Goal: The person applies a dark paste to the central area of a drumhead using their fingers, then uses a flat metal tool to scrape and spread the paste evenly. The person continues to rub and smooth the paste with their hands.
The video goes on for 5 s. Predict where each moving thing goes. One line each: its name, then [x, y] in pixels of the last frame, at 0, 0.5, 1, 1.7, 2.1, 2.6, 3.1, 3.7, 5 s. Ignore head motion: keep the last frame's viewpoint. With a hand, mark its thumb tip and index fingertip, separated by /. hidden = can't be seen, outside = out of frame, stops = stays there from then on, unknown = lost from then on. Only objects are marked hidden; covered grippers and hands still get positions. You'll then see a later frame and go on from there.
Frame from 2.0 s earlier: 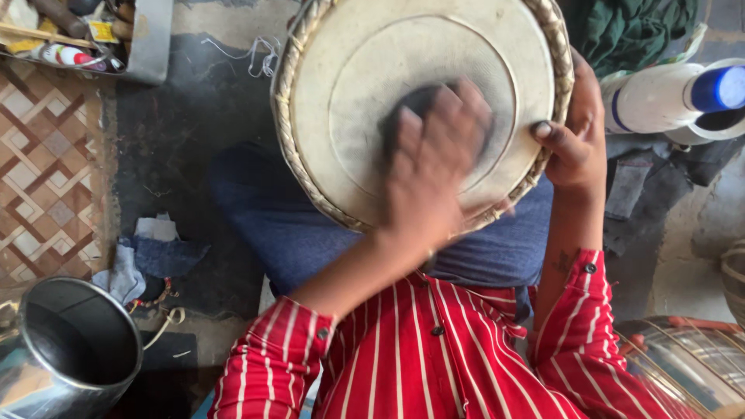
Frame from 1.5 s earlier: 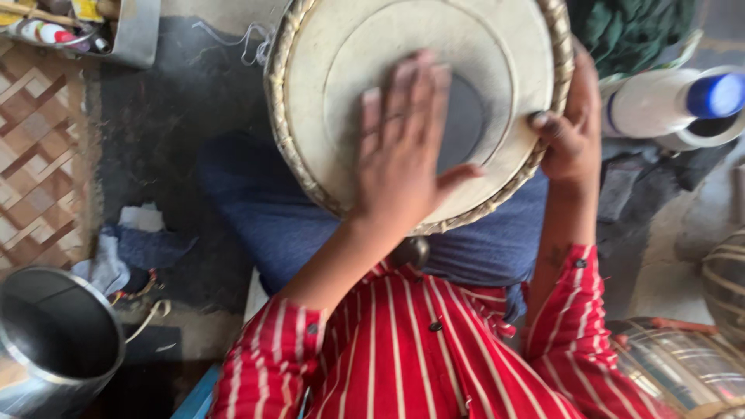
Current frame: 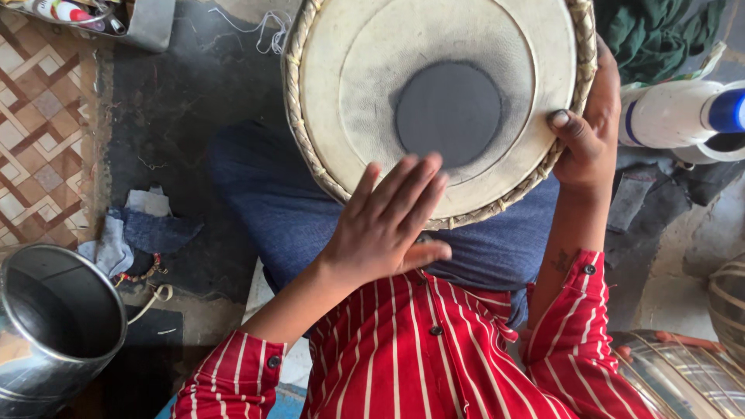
tabla drum with black center: [438, 84] [440, 81] [440, 79] [426, 72] [423, 88] [406, 91] stops
dark round polishing stone: [425, 246] [425, 246] [425, 246] [425, 246] [425, 246] [402, 302] [521, 275] [552, 270] [536, 274]
left hand: [454, 255]/[443, 171] [455, 244]/[444, 160] [466, 242]/[455, 155] [494, 177]/[465, 78] [497, 130]/[466, 40] [469, 206]/[434, 108] [464, 231]/[439, 133] [426, 170]/[408, 117] [433, 179]/[409, 117]
right hand: [559, 117]/[581, 29] [559, 123]/[579, 35] [562, 125]/[582, 39] [546, 86]/[543, 1] [542, 96]/[557, 31] [401, 306]/[409, 275] [480, 258]/[503, 247] [526, 256]/[560, 238] [503, 270]/[530, 270]

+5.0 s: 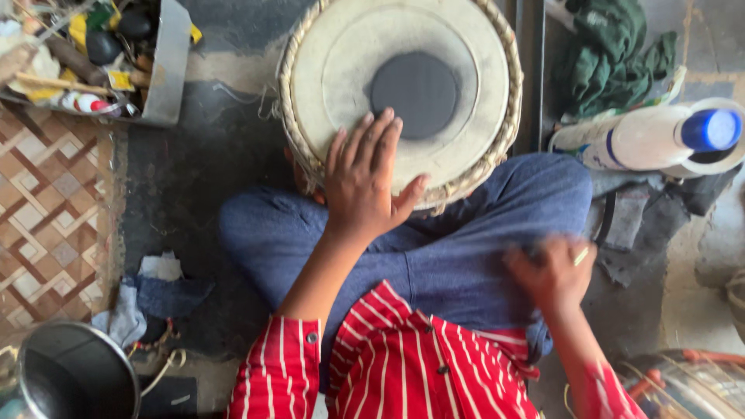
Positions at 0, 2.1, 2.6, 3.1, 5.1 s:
dark round polishing stone: [536, 256] [358, 162] [357, 165] [369, 160] hidden
right hand: [507, 265]/[532, 261] [355, 166]/[351, 137] [354, 169]/[354, 141] [361, 172]/[363, 141] unknown

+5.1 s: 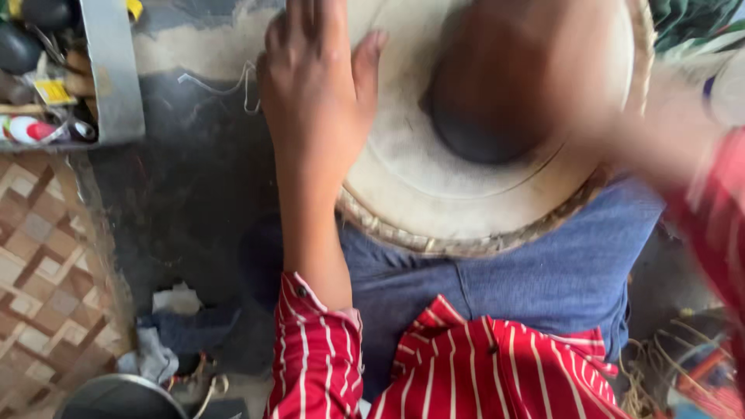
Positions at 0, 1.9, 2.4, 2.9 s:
tabla drum with black center: [471, 81] outside outside outside
left hand: [373, 38]/outside outside outside outside

